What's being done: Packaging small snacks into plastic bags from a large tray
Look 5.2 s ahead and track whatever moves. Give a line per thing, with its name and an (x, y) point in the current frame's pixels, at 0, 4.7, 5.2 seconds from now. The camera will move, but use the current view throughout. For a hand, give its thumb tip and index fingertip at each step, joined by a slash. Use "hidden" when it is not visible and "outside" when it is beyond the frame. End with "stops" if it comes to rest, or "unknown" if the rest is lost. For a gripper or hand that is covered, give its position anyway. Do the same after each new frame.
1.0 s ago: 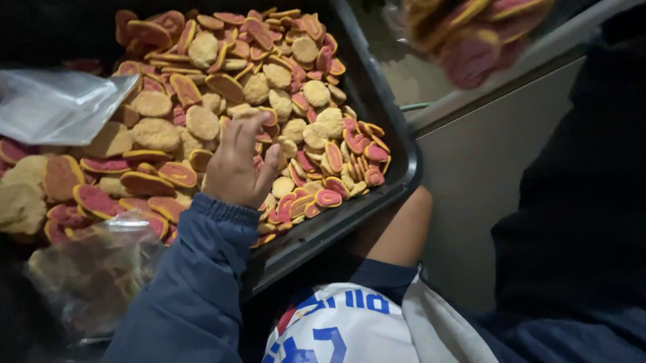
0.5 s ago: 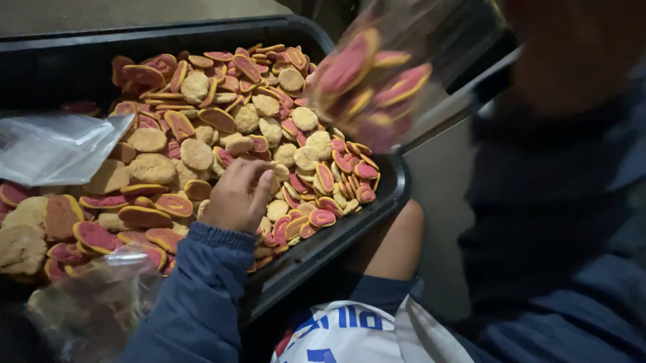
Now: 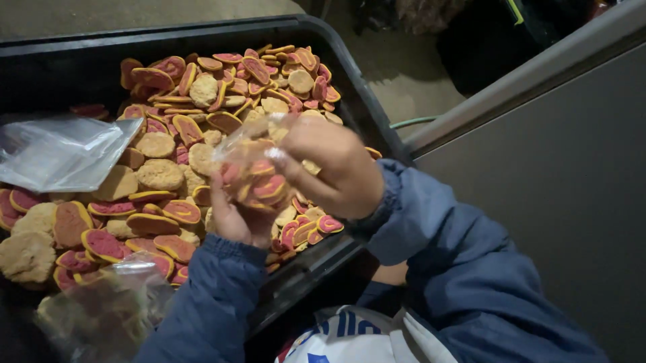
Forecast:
clear plastic bag: (254, 171) (289, 154) (297, 151)
right hand: (279, 164)/(269, 159) (293, 157)/(286, 157) (296, 153)/(291, 153)

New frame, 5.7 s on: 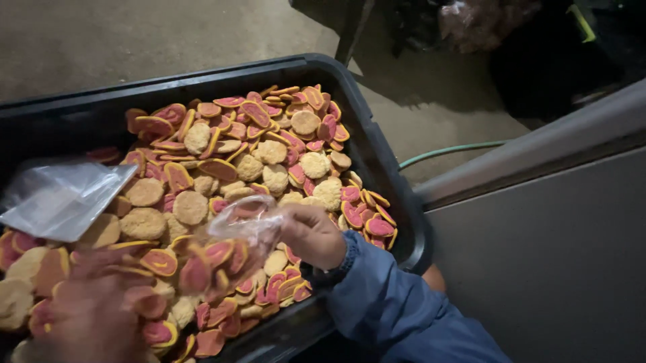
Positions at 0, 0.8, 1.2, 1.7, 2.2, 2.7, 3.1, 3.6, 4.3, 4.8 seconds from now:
clear plastic bag: (227, 247) (223, 229) (245, 250) (249, 249) (252, 193) (203, 201) (216, 195) (229, 230) (274, 268) (279, 302)
right hand: (285, 221)/(270, 227) (278, 198)/(276, 208) (268, 213)/(269, 210) (272, 218)/(264, 196) (271, 206)/(269, 210) (249, 210)/(250, 207) (277, 199)/(276, 187) (279, 213)/(260, 219) (284, 213)/(276, 229) (279, 232)/(280, 253)

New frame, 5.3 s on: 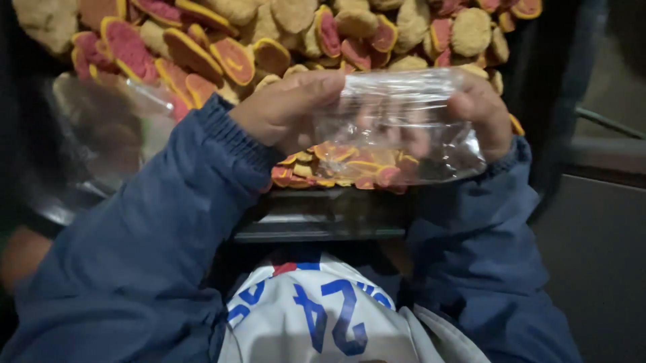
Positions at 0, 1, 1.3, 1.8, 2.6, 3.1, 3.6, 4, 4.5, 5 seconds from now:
clear plastic bag: (399, 126) (386, 123) (388, 120) (354, 110) (345, 30) (343, 48) outside (288, 7) (316, 21) (335, 14)
pink and yellow oval cookie: hidden hidden hidden hidden hidden hidden hidden (327, 112) (341, 109) (362, 82)
left hand: (335, 80)/(367, 94) (351, 105)/(342, 112) (348, 92)/(333, 115) (333, 67)/(323, 91) (313, 17)/(320, 13) (343, 77)/(346, 33) (280, 10)/outside (319, 32)/outside (340, 59)/(322, 1) (347, 63)/(333, 23)
right hand: (429, 107)/(407, 111) (429, 122)/(406, 127) (438, 128)/(424, 138) (387, 148)/(379, 145) (358, 112)/(357, 96) (364, 132)/(361, 121) (428, 61)/(437, 48) (358, 126)/(336, 97) (356, 97)/(358, 91) (379, 80)/(369, 64)

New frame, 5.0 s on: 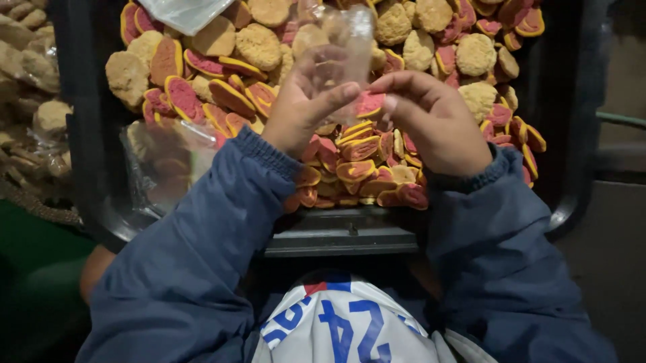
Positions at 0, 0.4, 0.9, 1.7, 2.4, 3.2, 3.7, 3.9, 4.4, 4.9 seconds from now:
clear plastic bag: (343, 52) (345, 61) (355, 66) (336, 77) (336, 67) (345, 81) (347, 73) (342, 67) (355, 73) (346, 80)
pink and yellow oval cookie: (369, 104) (347, 110) (339, 97) (327, 100) (323, 98) hidden hidden hidden hidden hidden
pink and yellow oval cookie: hidden hidden hidden hidden (399, 83) (325, 98) (325, 99) (323, 96) hidden hidden
pink and yellow oval cookie: hidden hidden hidden hidden hidden hidden hidden hidden (347, 90) (327, 91)
left hand: (356, 89)/(343, 59) (354, 91)/(345, 63) (335, 77)/(345, 55) (316, 68)/(326, 57) (316, 57)/(336, 46) (323, 66)/(331, 70) (320, 66)/(329, 71) (315, 63)/(326, 65) (321, 71)/(334, 69) (320, 73)/(335, 75)
right hand: (384, 100)/(375, 89) (359, 115)/(357, 96) (370, 102)/(372, 91) (372, 122)/(366, 108) (413, 80)/(423, 66) (379, 96)/(379, 93) (359, 146)/(350, 133) (381, 125)/(369, 124) (368, 105)/(373, 98) (382, 106)/(368, 99)

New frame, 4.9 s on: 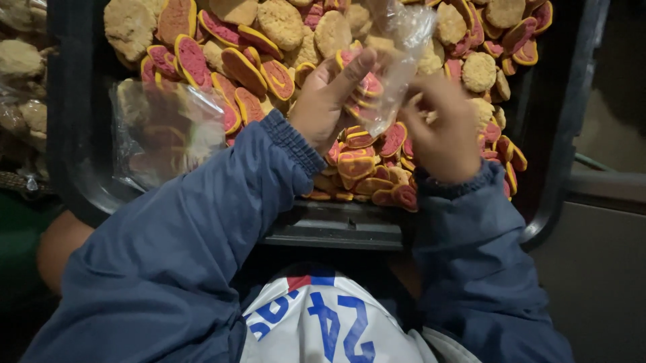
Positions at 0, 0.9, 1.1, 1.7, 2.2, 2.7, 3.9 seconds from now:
clear plastic bag: (386, 71) (385, 64) (382, 62) (405, 76) (431, 97) (401, 77) (391, 91)
pink and yellow oval cookie: hidden (442, 72) (422, 77) (379, 77) (392, 107) (374, 82) hidden
left hand: (367, 58)/(370, 64) (355, 43)/(359, 45) (352, 42)/(362, 48) (378, 65)/(390, 67) (415, 119)/(401, 104) (387, 79)/(382, 73) (389, 79)/(388, 69)
right hand: (408, 103)/(395, 94) (463, 73)/(483, 66) (437, 83)/(455, 78) (427, 89)/(414, 69) (432, 100)/(438, 53) (377, 107)/(365, 94) (419, 97)/(412, 83)

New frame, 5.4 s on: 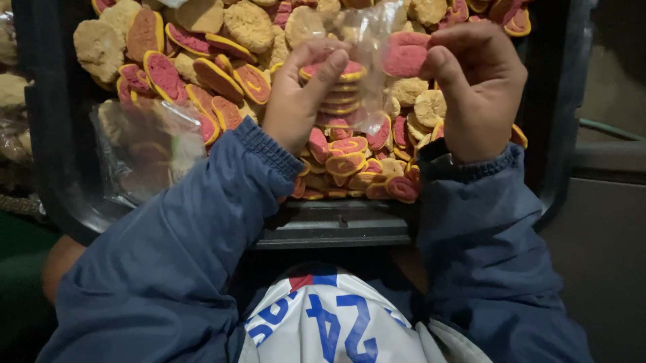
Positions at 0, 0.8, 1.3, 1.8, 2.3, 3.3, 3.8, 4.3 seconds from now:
clear plastic bag: (355, 71) (366, 95) (374, 93) (358, 80) (356, 77) (350, 88) stops
pink and yellow oval cookie: (333, 71) (328, 84) hidden hidden hidden hidden hidden hidden
pink and yellow oval cookie: (408, 54) (371, 72) (351, 75) (341, 59) (341, 61) (335, 71) (335, 71) (338, 76)
pink and yellow oval cookie: hidden hidden hidden hidden (424, 70) (394, 56) (402, 49) (405, 59)
left hand: (342, 62)/(343, 54) (348, 81)/(365, 58) (358, 75)/(363, 70) (328, 59)/(344, 53) (342, 62)/(346, 53) (346, 72)/(351, 52) (344, 70)/(352, 51) (351, 75)/(354, 57)
right hand: (430, 53)/(437, 41) (403, 76)/(393, 61) (411, 75)/(396, 55) (363, 120)/(356, 103) (455, 44)/(462, 38) (424, 52)/(427, 41) (433, 52)/(439, 43) (433, 58)/(439, 50)

